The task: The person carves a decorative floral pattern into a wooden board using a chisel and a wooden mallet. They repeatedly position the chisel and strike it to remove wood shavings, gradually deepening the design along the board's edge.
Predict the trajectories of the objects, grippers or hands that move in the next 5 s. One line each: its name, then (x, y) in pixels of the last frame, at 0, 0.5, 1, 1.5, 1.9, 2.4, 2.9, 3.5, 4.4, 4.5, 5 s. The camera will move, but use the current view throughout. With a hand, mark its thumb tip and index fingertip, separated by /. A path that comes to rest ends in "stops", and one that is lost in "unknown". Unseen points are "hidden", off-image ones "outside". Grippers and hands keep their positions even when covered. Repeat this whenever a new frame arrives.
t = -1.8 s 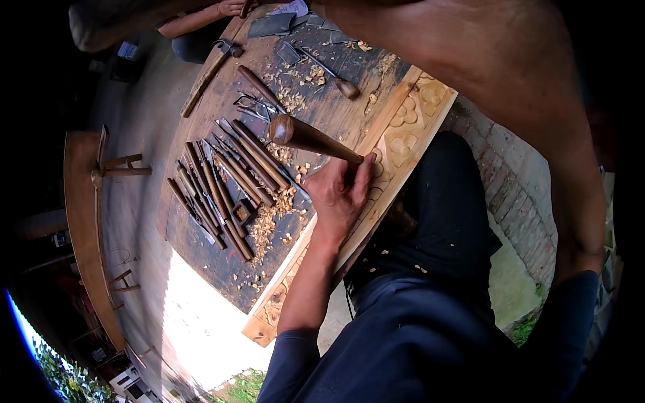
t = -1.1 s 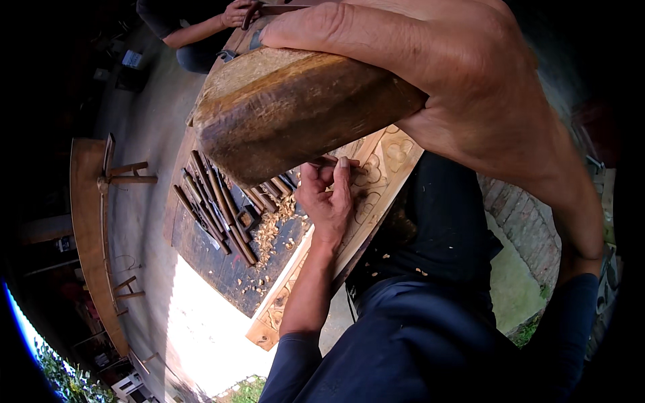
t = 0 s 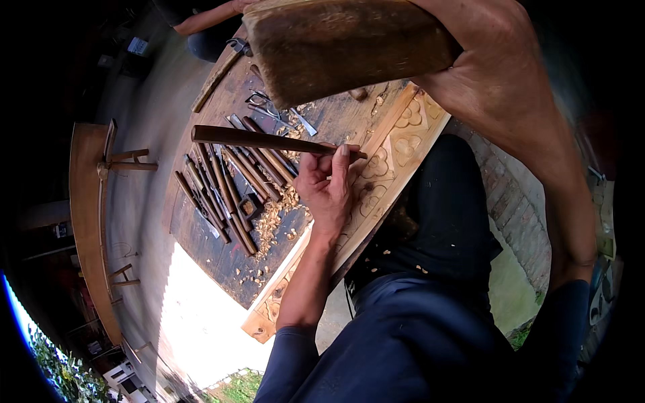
long wooden-handled chisel: (287, 144) (299, 254) (335, 276) (383, 308) (352, 288) (384, 289) (348, 282) (347, 277) (340, 274) (338, 273) hidden
wooden mallet: (358, 45) (458, 136) (438, 130) (441, 130) (439, 129) (444, 126) (440, 126) (439, 126) (438, 127) (438, 127) (306, 293)
left hand: (339, 148)/(333, 146) (344, 216)/(331, 221) (369, 223)/(352, 228) (405, 245)/(394, 247) (383, 232)/(364, 238) (403, 236)/(388, 239) (382, 227)/(362, 233) (375, 224)/(358, 231) (371, 223)/(356, 229) (370, 222)/(356, 227) (361, 226)/(352, 220)
right hand: (406, 55)/outside (442, 154)/(443, 118) (431, 154)/(431, 121) (433, 152)/(435, 123) (433, 150)/(435, 120) (435, 149)/(437, 121) (433, 150)/(435, 123) (432, 150)/(433, 121) (432, 152)/(433, 122) (431, 152)/(433, 120) (365, 204)/(318, 198)

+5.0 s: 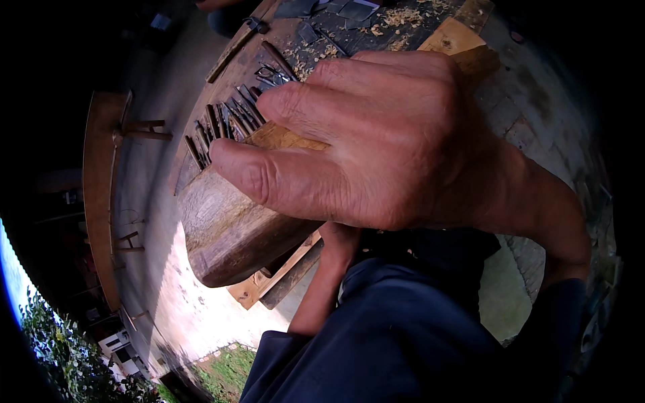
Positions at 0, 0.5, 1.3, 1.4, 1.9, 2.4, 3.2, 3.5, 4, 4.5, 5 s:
long wooden-handled chisel: hidden hidden hidden hidden (278, 194) (472, 164) (442, 138) (435, 129) (420, 116) (423, 123) (415, 134)
wooden mallet: (267, 222) (410, 61) (165, 296) (414, 72) (440, 68) (490, 152) (500, 165) (499, 167) (499, 158) (588, 79) (555, 60)
left hand: (354, 193)/(344, 185) (356, 192)/(347, 183) (361, 185)/(351, 174) (359, 185)/(349, 173) (325, 173)/(317, 172) (449, 184)/(444, 150) (449, 150)/(432, 132) (443, 143)/(423, 127) (429, 129)/(407, 118) (432, 136)/(407, 125) (422, 144)/(401, 133)
right hand: (341, 149)/(283, 124) (284, 244)/(239, 232) (265, 233)/(259, 199) (261, 232)/(252, 198) (440, 108)/(437, 43) (478, 159)/(482, 140) (493, 152)/(485, 140) (493, 150)/(485, 139) (492, 149)/(486, 135) unknown

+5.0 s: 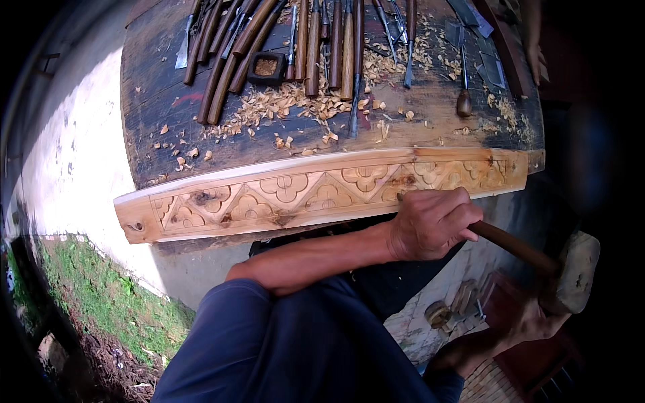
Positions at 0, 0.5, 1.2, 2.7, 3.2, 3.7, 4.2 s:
long wooden-handled chisel: (482, 229) (470, 246) (456, 283) (467, 269) (469, 263) (470, 260) (449, 280)
wooden mallet: (564, 280) (556, 303) (473, 256) (542, 340) (533, 337) (538, 372) (469, 256)
left hand: (478, 238)/(473, 215) (466, 256)/(467, 235) (446, 290)/(455, 271) (457, 282)/(453, 257) (461, 277)/(456, 251) (462, 276)/(458, 249) (437, 278)/(447, 263)
right hand: (561, 278)/(583, 282) (541, 281)/(563, 286) (455, 250)/(469, 249) (530, 305)/(550, 306) (532, 328)/(550, 327) (536, 329)/(552, 333) (458, 252)/(466, 245)

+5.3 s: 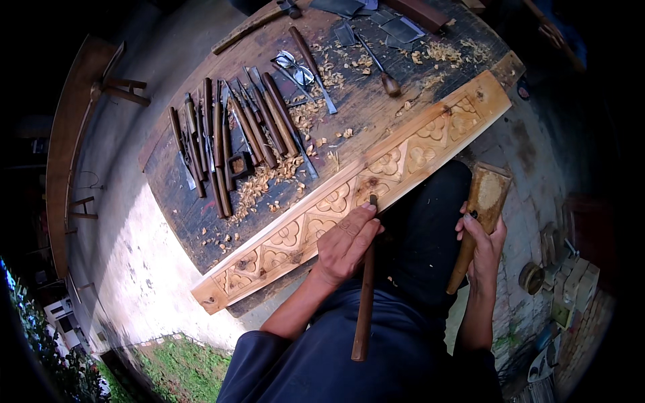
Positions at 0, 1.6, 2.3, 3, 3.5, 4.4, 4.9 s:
long wooden-handled chisel: (368, 277) (428, 225) (301, 239) (325, 261) (400, 198) (313, 183) (262, 223)
wooden mallet: (481, 212) (570, 347) (530, 213) (477, 212) (588, 268) (555, 200) (470, 191)
left hand: (377, 227)/(375, 220) (390, 211)/(392, 200) (354, 205)/(342, 202) (369, 216)/(353, 217) (379, 201)/(381, 192) (366, 192)/(355, 185) (305, 206)/(292, 205)
right hand: (468, 215)/(471, 202) (560, 292)/(595, 276) (500, 215)/(519, 197) (464, 214)/(464, 209) (526, 239)/(580, 193) (518, 198)/(547, 168) (459, 189)/(457, 180)

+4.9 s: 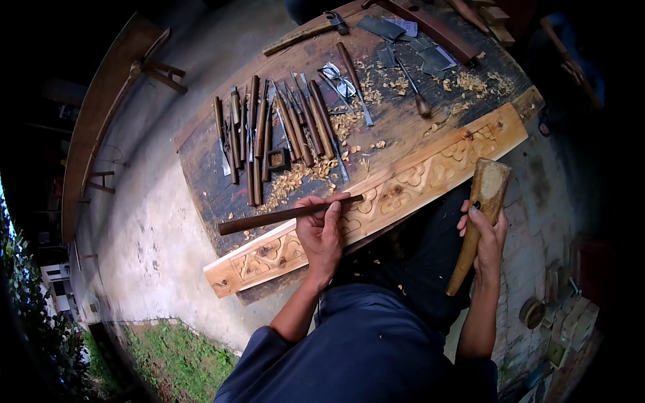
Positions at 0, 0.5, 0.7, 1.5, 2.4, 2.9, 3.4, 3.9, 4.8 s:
long wooden-handled chisel: (292, 214) (297, 222) (297, 227) (301, 198) (301, 186) (330, 183) (247, 166) (267, 163) (307, 159)
wooden mallet: (483, 210) (481, 208) (481, 208) (229, 189) (223, 190) (294, 160) (325, 172) (316, 154) (231, 63)
left hand: (334, 204)/(323, 201) (341, 208)/(329, 205) (342, 209)/(330, 206) (350, 203)/(341, 194) (351, 199)/(344, 188) (342, 188)/(334, 179) (343, 195)/(340, 185) (343, 187)/(348, 184) (347, 187)/(345, 178)
right hand: (473, 206)/(472, 199) (468, 209)/(470, 201) (469, 209)/(471, 201) (253, 168)/(199, 116) (263, 180)/(228, 136) (321, 124)/(259, 95) (371, 154)/(323, 116) (351, 137)/(301, 103) (345, 66)/(313, 44)

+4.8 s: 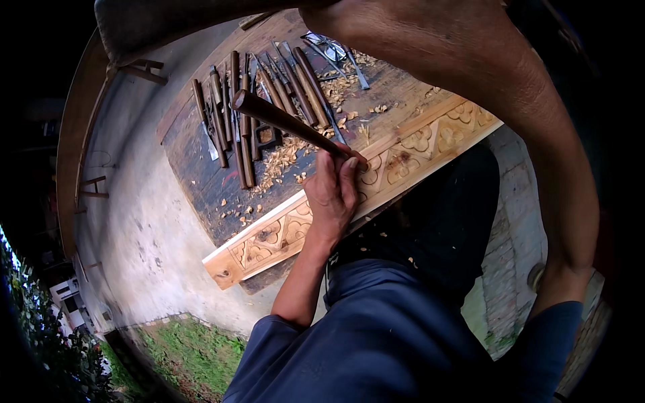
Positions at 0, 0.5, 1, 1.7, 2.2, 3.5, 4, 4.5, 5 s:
long wooden-handled chisel: (300, 130) (303, 125) (295, 138) (314, 82) (357, 87) (383, 96) (397, 114) (322, 99) (454, 164)
wooden mallet: (192, 18) (271, 53) (314, 50) (501, 120) (487, 115) (506, 29) (511, 56) (433, 39) (520, 159)
left hand: (348, 157)/(345, 147) (354, 156)/(353, 147) (334, 156)/(336, 153) (351, 127)/(351, 113) (365, 136)/(367, 120) (371, 150)/(374, 127) (366, 159)/(371, 139) (333, 142)/(334, 132) (442, 173)/(444, 143)
right hand: (341, 6)/outside (341, 21)/outside (372, 49)/outside (482, 138)/(488, 123) (470, 135)/(478, 121) (484, 58)/(489, 30) (466, 34)/outside (464, 56)/outside (516, 148)/(511, 137)

